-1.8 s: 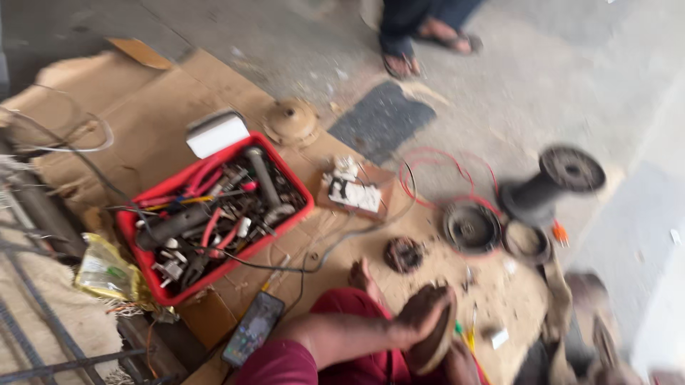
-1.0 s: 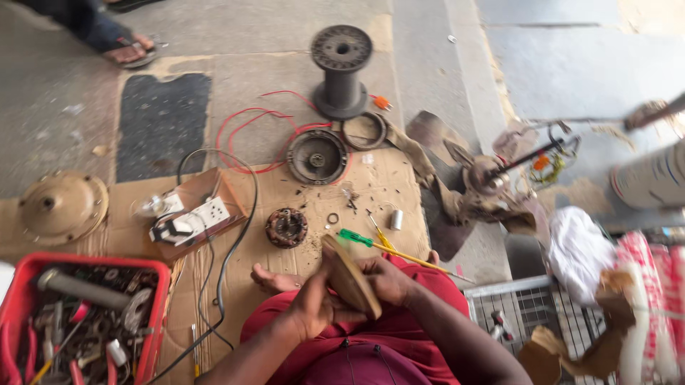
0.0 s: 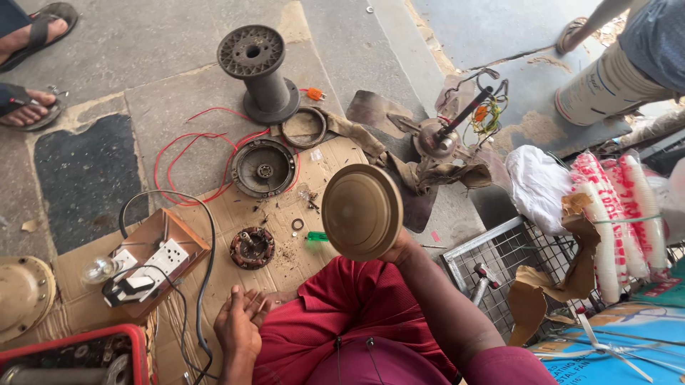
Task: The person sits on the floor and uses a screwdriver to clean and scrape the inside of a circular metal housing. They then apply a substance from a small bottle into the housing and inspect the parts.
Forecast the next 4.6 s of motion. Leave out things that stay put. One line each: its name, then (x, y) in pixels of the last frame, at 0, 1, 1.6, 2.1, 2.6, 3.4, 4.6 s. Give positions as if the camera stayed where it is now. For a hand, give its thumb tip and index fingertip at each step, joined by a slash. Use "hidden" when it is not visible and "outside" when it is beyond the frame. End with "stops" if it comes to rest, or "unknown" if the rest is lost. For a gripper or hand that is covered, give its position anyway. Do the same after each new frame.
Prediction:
round tan metal motor housing: (362, 212) (348, 239) (332, 259) (317, 258) (315, 272) (326, 267) (346, 236)
left hand: (236, 289)/(244, 290) (343, 299)/(328, 231) (348, 297)/(302, 232) (276, 243)/(275, 232) (277, 235)/(321, 236) (329, 286)/(295, 237) (245, 294)/(248, 295)
right hand: (367, 212)/(351, 208) (357, 232)/(334, 232) (337, 270)/(327, 271) (322, 259)/(309, 255) (319, 277)/(310, 275) (328, 276)/(320, 275) (350, 229)/(339, 228)

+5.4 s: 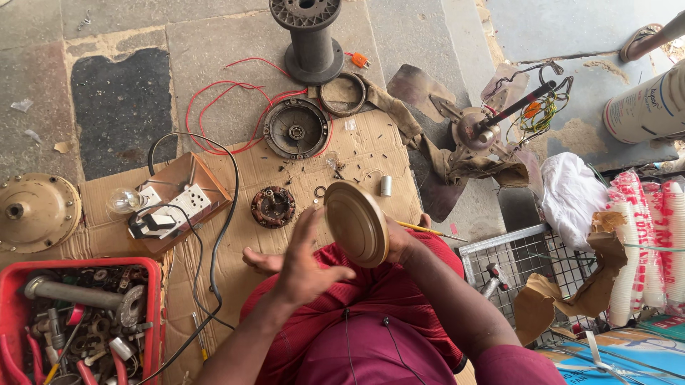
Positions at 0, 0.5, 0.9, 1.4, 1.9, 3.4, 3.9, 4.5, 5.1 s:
round tan metal motor housing: (356, 224) (343, 243) (349, 226) (344, 231) (330, 247) (362, 224) (366, 227) (351, 243) (352, 248)
left hand: (349, 274)/(318, 210) (327, 210)/(343, 223) (344, 242)/(316, 228) (359, 275)/(320, 192) (308, 224)/(345, 231) (363, 282)/(339, 203) (369, 276)/(349, 199) (338, 244)/(330, 218) (336, 253)/(337, 222)
right hand: (360, 220)/(345, 213) (345, 244)/(336, 242) (357, 232)/(355, 228) (347, 240)/(333, 236) (339, 256)/(334, 256) (366, 216)/(346, 212) (371, 270)/(347, 219) (359, 254)/(349, 252) (355, 256)/(342, 252)

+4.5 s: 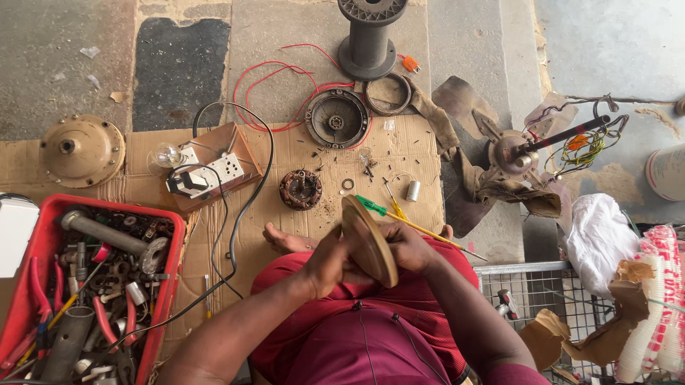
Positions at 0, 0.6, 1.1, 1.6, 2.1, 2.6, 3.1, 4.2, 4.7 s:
round tan metal motor housing: (369, 241) (370, 246) (383, 243) (388, 233) (386, 231) (387, 231) (394, 224) (407, 209) (370, 196)
small steel cup: hidden hidden hidden hidden hidden hidden hidden (184, 205) (293, 231)
small oil bottle with red cap: hidden hidden hidden hidden hidden hidden hidden (158, 216) (274, 231)
left hand: (360, 238)/(353, 213) (358, 245)/(360, 217) (320, 220)/(300, 220) (287, 223)/(257, 207) (270, 217)/(243, 200) (99, 183)/(102, 163) outside (207, 225)/(177, 199) (301, 253)/(279, 224)
right hand: (374, 253)/(364, 250) (370, 254)/(358, 248) (384, 241)/(370, 228) (396, 226)/(375, 220) (422, 219)/(380, 212) (391, 222)/(370, 215) (395, 210)/(375, 206) (430, 199)/(406, 191) (369, 181)/(365, 192)

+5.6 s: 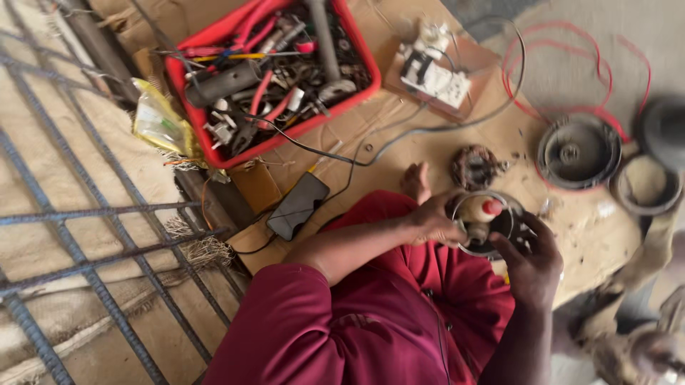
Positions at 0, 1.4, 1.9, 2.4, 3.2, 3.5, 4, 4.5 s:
round tan metal motor housing: (501, 237) (501, 237) (501, 237) (501, 237) (501, 237) (501, 237) (472, 217) (505, 220)
small steel cup: (484, 222) (513, 259) outside outside (570, 380) stops
small oil bottle with red cap: (482, 209) (515, 217) (439, 179) (427, 168) (477, 224) (500, 259) (547, 286) (557, 295)
left hand: (467, 241)/(477, 202) (502, 237)/(511, 197) (433, 192)/(442, 168) (418, 180)/(430, 153) (464, 244)/(486, 215) (492, 270)/(531, 247) (462, 219)/(445, 194) (484, 217)/(484, 191)
right hand: (496, 237)/(519, 217) (509, 277)/(521, 259) outside outside (569, 367)/(557, 359) (524, 253)/(501, 238) (574, 299)/(554, 277) (579, 309)/(569, 290)

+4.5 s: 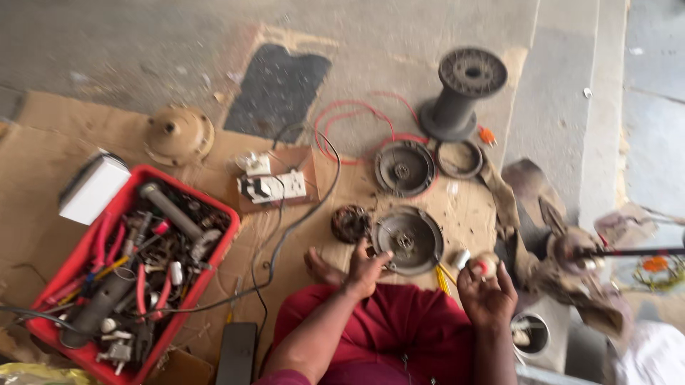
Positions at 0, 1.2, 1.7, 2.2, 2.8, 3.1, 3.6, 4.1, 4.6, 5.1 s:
small oil bottle with red cap: (485, 265) (477, 255) (472, 255) (471, 255) (469, 254) (470, 255) (470, 257) (475, 256) (477, 254) (479, 251)
left hand: (392, 250)/(379, 231) (397, 271)/(396, 251) stops
right hand: (504, 264)/(489, 256) (481, 261)/(495, 250) (475, 262)/(490, 248) (471, 261)/(490, 247) (468, 261)/(487, 248) (468, 262)/(488, 250) (468, 264)/(489, 251) (471, 263)/(493, 252) (474, 260)/(495, 249) (476, 259)/(498, 246)

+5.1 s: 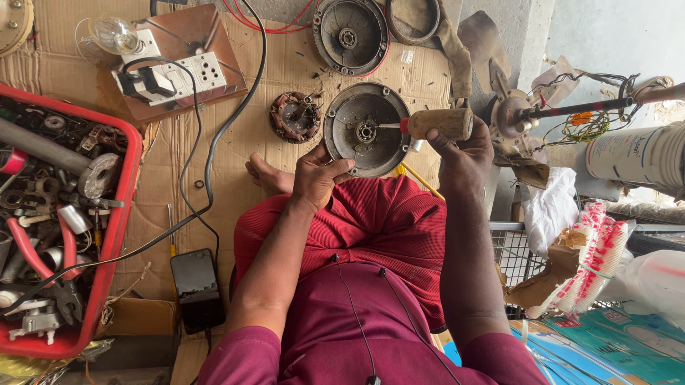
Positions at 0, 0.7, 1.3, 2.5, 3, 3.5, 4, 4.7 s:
right hand: (433, 133)/(454, 115) (430, 132)/(452, 114) (426, 135)/(447, 116) (426, 137)/(447, 118) (430, 138)/(452, 119) (434, 138)/(456, 118) (437, 134)/(459, 114) (435, 128)/(439, 126)

